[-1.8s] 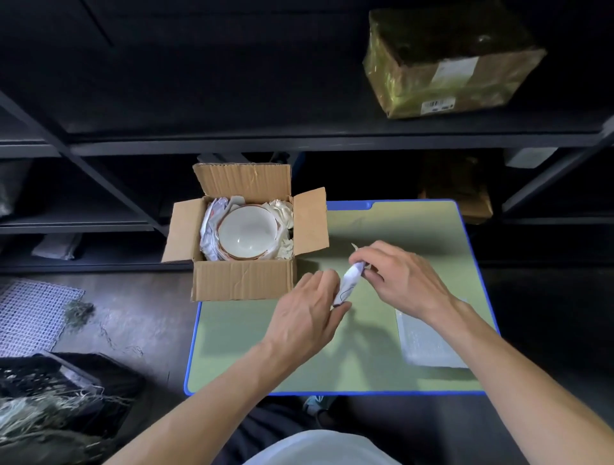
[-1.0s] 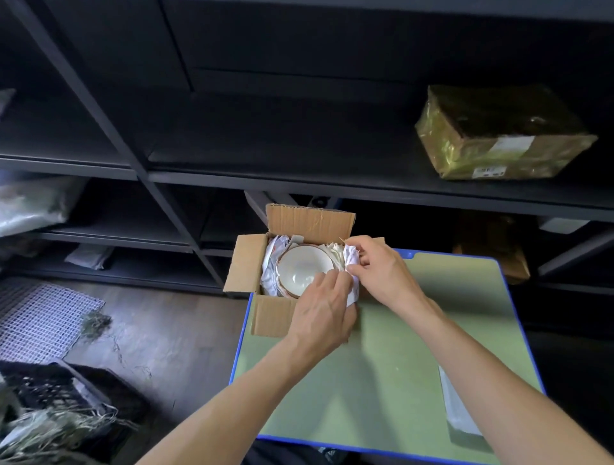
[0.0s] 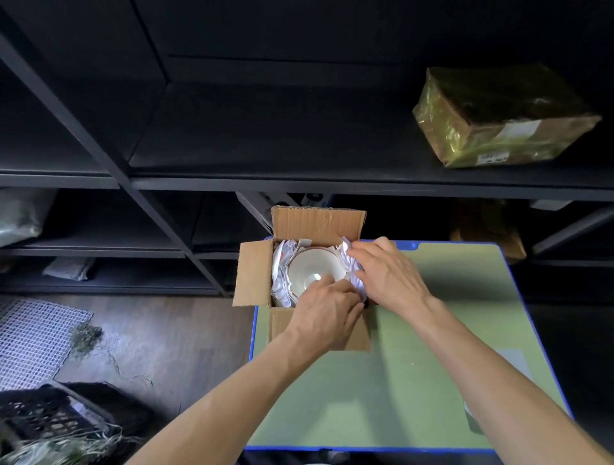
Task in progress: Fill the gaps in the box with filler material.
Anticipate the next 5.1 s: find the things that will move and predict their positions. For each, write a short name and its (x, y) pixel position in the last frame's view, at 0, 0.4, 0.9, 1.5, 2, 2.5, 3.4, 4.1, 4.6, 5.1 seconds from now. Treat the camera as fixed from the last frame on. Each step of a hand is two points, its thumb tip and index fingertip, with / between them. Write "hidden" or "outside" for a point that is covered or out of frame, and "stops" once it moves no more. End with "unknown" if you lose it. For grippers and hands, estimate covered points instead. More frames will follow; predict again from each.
crumpled white paper wad: (352, 268) (348, 270) (346, 271) (355, 279) (354, 275) (353, 275) (348, 262) (346, 253) (343, 249) (343, 250)
left hand: (359, 298)/(354, 309) (356, 313)/(354, 309) (356, 315)/(345, 317) (342, 293)/(342, 296) (348, 303)/(343, 312) (343, 308)/(347, 310) (283, 292)/(281, 276) (298, 311)/(277, 248) stops
right hand: (362, 275)/(353, 257) (360, 274)/(345, 241) (358, 278)/(346, 247) (366, 272)/(345, 247) (367, 274)/(355, 260) (371, 280)/(367, 282) (324, 300)/(322, 293) (301, 294)/(304, 253) (303, 294)/(307, 260) (300, 295)/(309, 272)

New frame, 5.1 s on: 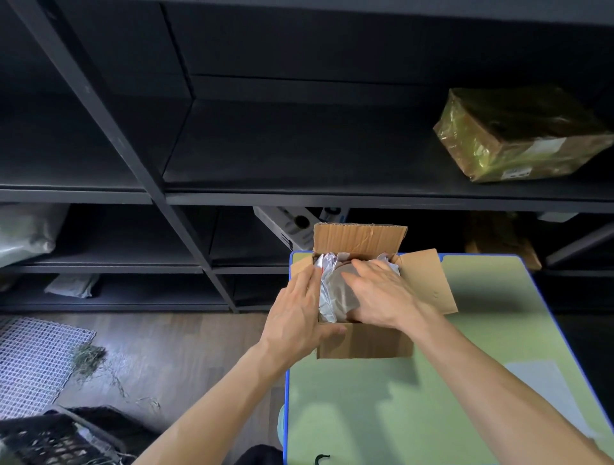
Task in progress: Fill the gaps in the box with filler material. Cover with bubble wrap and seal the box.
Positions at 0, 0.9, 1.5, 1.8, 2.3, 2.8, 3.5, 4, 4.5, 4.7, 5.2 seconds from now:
crumpled white paper wad: (387, 264) (387, 265) (395, 288) stops
white bubble wrap sheet: (543, 395) (543, 395) (543, 395) (543, 395) (543, 395) (543, 395) (543, 395) (543, 395) (543, 395) (553, 406) (539, 356)
left hand: (349, 324)/(320, 263) (345, 306)/(335, 261) (338, 300)/(317, 266) (328, 280)/(318, 272) (347, 296)/(353, 260) (320, 283)/(325, 279) (419, 314)/(407, 300) (537, 377)/(532, 355) (545, 432)/(525, 382) (536, 442)/(526, 393) (560, 406)/(542, 368)
right hand: (346, 310)/(351, 286) (385, 308)/(380, 291) (431, 301)/(429, 299) (415, 289)/(399, 266) (386, 299)/(383, 263) (444, 298)/(440, 293) (463, 315)/(458, 302) (559, 380)/(554, 351) (573, 431)/(590, 417) (562, 432)/(570, 421) (575, 374)/(562, 363)

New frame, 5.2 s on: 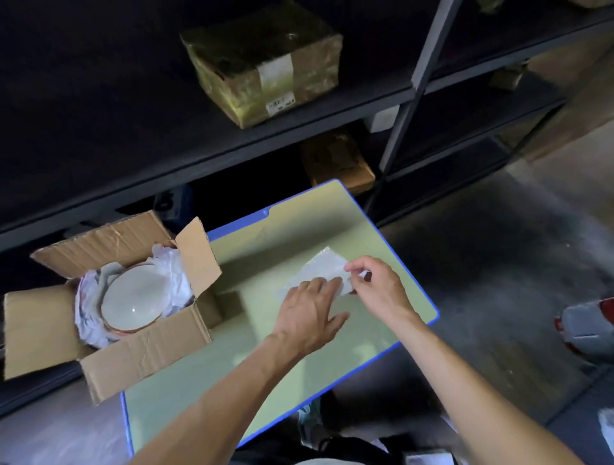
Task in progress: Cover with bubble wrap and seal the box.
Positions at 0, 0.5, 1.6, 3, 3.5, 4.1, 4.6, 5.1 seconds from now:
white bubble wrap sheet: (321, 275) (273, 252) (74, 317) (95, 303) (90, 304) (100, 302) (103, 302) (96, 304)
left hand: (347, 310)/(337, 282) (256, 260)/(248, 269) (50, 320)/(50, 320) (124, 315)/(99, 279) (111, 334)/(84, 271) (120, 330)/(93, 273) (122, 337)/(93, 278) (115, 329)/(101, 276)
right hand: (357, 276)/(344, 271) (289, 241)/(291, 230) (143, 275)/(139, 251) (173, 281)/(164, 292) (146, 315)/(127, 258) (165, 307)/(144, 256) (167, 306)/(143, 254) (165, 285)/(110, 259)

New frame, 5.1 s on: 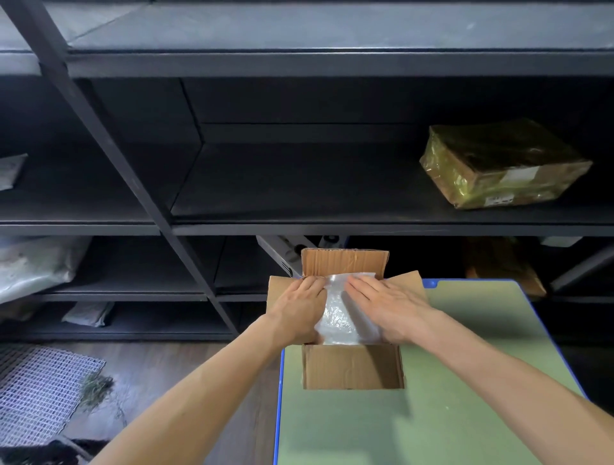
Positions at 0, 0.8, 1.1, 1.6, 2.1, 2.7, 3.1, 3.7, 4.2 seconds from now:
white bubble wrap sheet: (342, 310) (349, 316) (354, 319) (335, 332) (366, 341) stops
left hand: (321, 332)/(325, 285) (323, 337)/(320, 285) (326, 321)/(320, 281) (298, 311)/(298, 290) (349, 327)/(333, 302) (327, 315)/(328, 314) (329, 306)/(330, 304) (356, 331)/(349, 303) (359, 333)/(349, 300)
right hand: (377, 317)/(346, 276) (387, 328)/(364, 286) (381, 317)/(369, 276) (353, 329)/(337, 298) (384, 325)/(374, 297) (413, 327)/(403, 307) (408, 318)/(401, 302) (371, 340)/(359, 306) (381, 336)/(378, 317)

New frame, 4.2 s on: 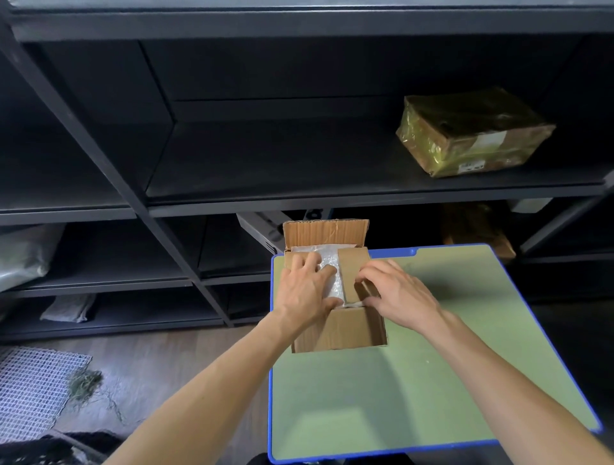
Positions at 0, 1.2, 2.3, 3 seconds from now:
left hand: (343, 297)/(332, 268) (328, 304)/(329, 293) (323, 280)/(321, 266) (333, 297)/(318, 263)
right hand: (364, 298)/(360, 281) (348, 282)/(341, 268) (357, 281)/(343, 266) (355, 294)/(348, 266)

